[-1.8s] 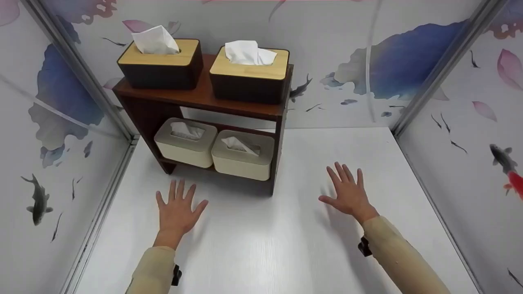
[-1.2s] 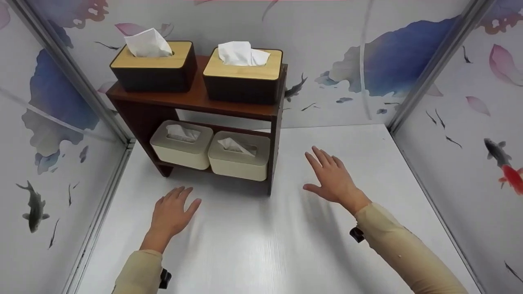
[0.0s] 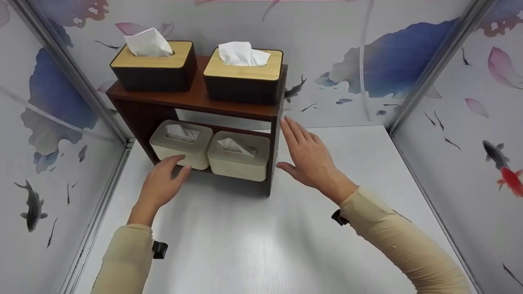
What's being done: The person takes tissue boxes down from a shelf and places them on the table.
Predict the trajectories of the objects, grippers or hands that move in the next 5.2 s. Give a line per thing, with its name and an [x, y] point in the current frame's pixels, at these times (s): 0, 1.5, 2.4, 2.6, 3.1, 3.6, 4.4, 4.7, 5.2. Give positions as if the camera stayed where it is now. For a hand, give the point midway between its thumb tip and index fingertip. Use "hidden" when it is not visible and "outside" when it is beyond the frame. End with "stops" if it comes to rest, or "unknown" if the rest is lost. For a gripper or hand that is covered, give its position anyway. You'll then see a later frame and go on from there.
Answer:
brown wooden shelf: [204, 120] [204, 120] [214, 116] [220, 114] [232, 114] [241, 112] [244, 110] stops
left hand: [193, 162] [175, 145] [140, 108] [144, 108] [160, 112] [172, 114] [177, 110] stops
right hand: [283, 144] [275, 123] [290, 116] [296, 113] [313, 105] [324, 103] [329, 102] [328, 103] [323, 104]

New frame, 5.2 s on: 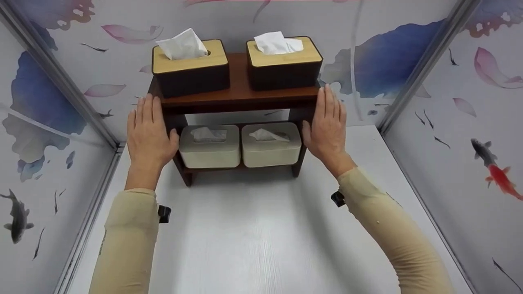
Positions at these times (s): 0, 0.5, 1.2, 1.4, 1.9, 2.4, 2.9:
right hand: [316, 106] [307, 90] [293, 66] unknown

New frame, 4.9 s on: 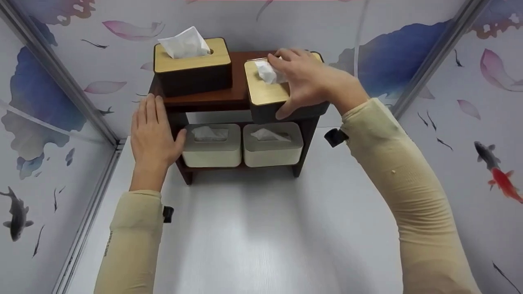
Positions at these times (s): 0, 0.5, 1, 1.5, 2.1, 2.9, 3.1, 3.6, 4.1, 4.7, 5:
black tissue box with bamboo lid: [286, 85] [286, 109] [289, 136] [298, 166] [315, 176] [346, 185] [353, 185] [367, 187] [378, 183] stops
right hand: [275, 88] [278, 114] [281, 143] [291, 171] [307, 181] [337, 187] [344, 188] [361, 186] [375, 181] [371, 177] [363, 183]

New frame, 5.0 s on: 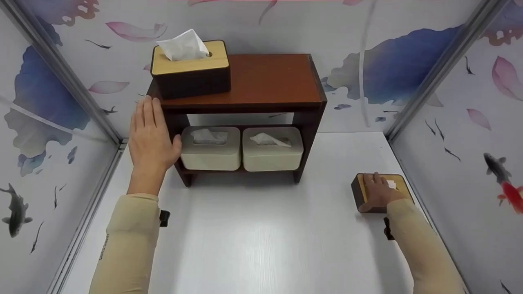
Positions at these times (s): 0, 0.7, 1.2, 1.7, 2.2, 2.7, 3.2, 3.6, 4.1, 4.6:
right hand: [365, 192] [367, 186] [359, 177] [343, 173] [318, 188] [288, 190] [267, 171] [255, 148] [238, 102] [221, 73]

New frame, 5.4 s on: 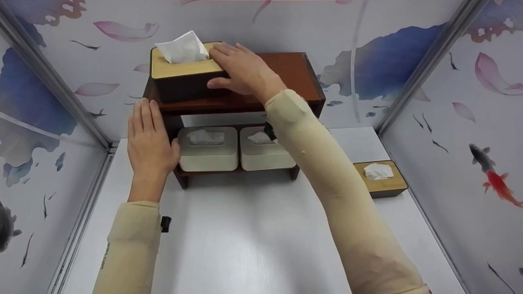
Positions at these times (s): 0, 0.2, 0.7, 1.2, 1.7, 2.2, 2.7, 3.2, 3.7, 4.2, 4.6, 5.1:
black tissue box with bamboo lid: [190, 70] [195, 74] [196, 76] [196, 76] [200, 78] [209, 82] [224, 101] [237, 128] [256, 153] [265, 172] [276, 187] [297, 192]
right hand: [213, 72] [218, 76] [202, 65] [198, 75] [199, 78] [208, 83] [225, 100] [240, 130] [258, 154] [268, 174] [278, 188] [297, 197]

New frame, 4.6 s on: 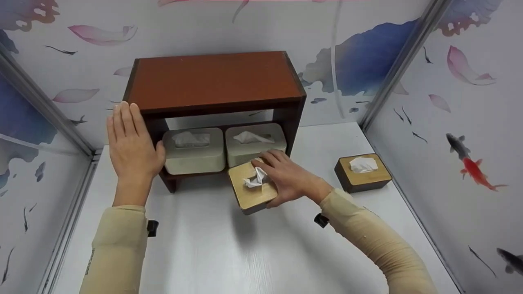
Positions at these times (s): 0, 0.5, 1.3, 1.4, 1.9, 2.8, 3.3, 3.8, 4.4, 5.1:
black tissue box with bamboo lid: [261, 184] [284, 189] [311, 188] [313, 188] [319, 180] stops
right hand: [264, 185] [284, 193] [310, 190] [312, 189] [319, 180] [321, 177] [322, 176] [321, 174] [307, 176] [279, 191]

